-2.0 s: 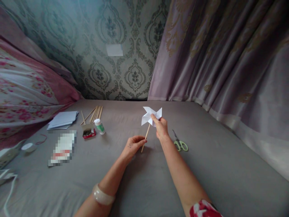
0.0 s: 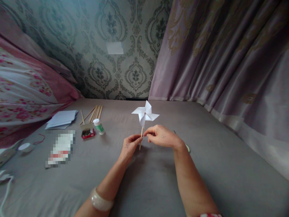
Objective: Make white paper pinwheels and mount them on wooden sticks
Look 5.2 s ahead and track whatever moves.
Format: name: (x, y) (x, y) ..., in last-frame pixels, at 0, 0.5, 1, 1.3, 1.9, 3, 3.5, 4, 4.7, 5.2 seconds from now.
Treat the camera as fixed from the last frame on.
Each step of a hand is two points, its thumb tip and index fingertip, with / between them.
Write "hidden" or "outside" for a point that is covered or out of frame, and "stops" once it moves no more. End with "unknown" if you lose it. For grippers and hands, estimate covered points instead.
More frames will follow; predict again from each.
white paper pinwheel on a wooden stick: (145, 116) (144, 115) (141, 114) (129, 111) (133, 113) hidden (196, 109) stops
left hand: (144, 138)/(143, 137) (144, 138)/(143, 137) (142, 136)/(141, 135) (140, 134)/(138, 132) (145, 136)/(143, 135) (141, 138)/(141, 136) stops
right hand: (150, 134)/(144, 135) (151, 132)/(147, 131) (145, 143)/(145, 149) (137, 142)/(140, 144) (144, 143)/(144, 142) unknown

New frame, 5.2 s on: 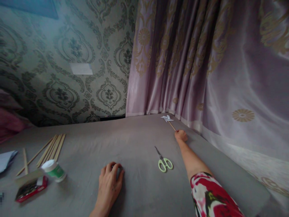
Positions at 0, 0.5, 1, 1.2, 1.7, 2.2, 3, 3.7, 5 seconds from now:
left hand: (120, 170)/(121, 166) (120, 170)/(121, 167) (122, 173)/(122, 170) (122, 174)/(122, 171) (118, 188)/(119, 188) outside/(2, 162) (10, 171)/outside (8, 172)/outside outside

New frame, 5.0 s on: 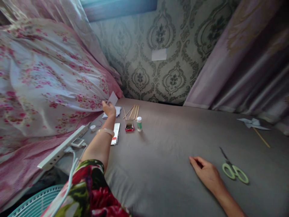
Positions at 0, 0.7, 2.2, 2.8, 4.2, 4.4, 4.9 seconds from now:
white paper square: (113, 99) (126, 95) (198, 142) (182, 130) (180, 120) (179, 120) (180, 124)
scissors with light green handles: (232, 167) (232, 167) (232, 167) (232, 163) (197, 151) (193, 154) (191, 153)
left hand: (109, 103)/(109, 101) (123, 101)/(121, 100) (199, 150)/(195, 149) (186, 140)/(181, 139) (187, 131)/(180, 134) (186, 132)/(178, 135) (186, 134)/(180, 138)
right hand: (190, 158)/(190, 164) (190, 157)/(189, 163) (206, 150)/(204, 156) (231, 168)/(237, 174) (195, 150)/(192, 158) (187, 156)/(190, 161) (185, 156)/(190, 162)

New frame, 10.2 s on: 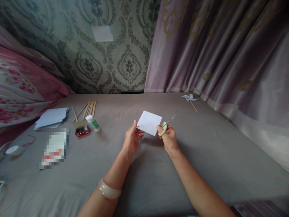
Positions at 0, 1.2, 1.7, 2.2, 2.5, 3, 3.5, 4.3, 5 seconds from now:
white paper square: (149, 123) (132, 115) (133, 115) (134, 117) (135, 117) (134, 116) (134, 116) (137, 115) (138, 115)
scissors with light green handles: (166, 125) (148, 136) stops
left hand: (138, 121)/(141, 127) (136, 123)/(133, 125) (136, 123)/(133, 127) (138, 124)/(135, 127) (138, 124)/(134, 127) (138, 124)/(135, 128) (138, 123)/(135, 128) (140, 124)/(138, 128) (140, 124)/(138, 128)
right hand: (157, 126)/(162, 127) (143, 140)/(146, 144) (144, 139)/(144, 148) (143, 140)/(146, 149) (142, 141)/(146, 149) (142, 142)/(147, 149) (141, 143)/(147, 149) (141, 142)/(148, 147) (141, 140)/(149, 147)

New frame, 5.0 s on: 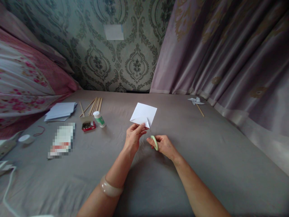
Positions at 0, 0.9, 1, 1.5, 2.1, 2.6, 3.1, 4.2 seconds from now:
white paper square: (144, 115) (144, 115) (144, 115) (142, 115) (150, 120) (154, 127) (155, 126) (157, 120)
scissors with light green handles: (153, 137) (153, 137) (153, 137) (151, 138) (177, 124) (175, 125) (174, 125) (173, 128)
left hand: (146, 124)/(143, 127) (146, 124)/(143, 127) (146, 124)/(143, 127) (144, 123)/(142, 127) (144, 128)/(146, 126) (145, 131)/(145, 132) (146, 127)/(145, 130) (156, 131)/(154, 134)
right hand: (146, 140)/(152, 147) (146, 140)/(153, 147) (146, 140)/(152, 147) (145, 144)/(153, 148) (167, 124)/(166, 126) (165, 129)/(167, 130) (165, 129)/(167, 130) (164, 126)/(165, 129)

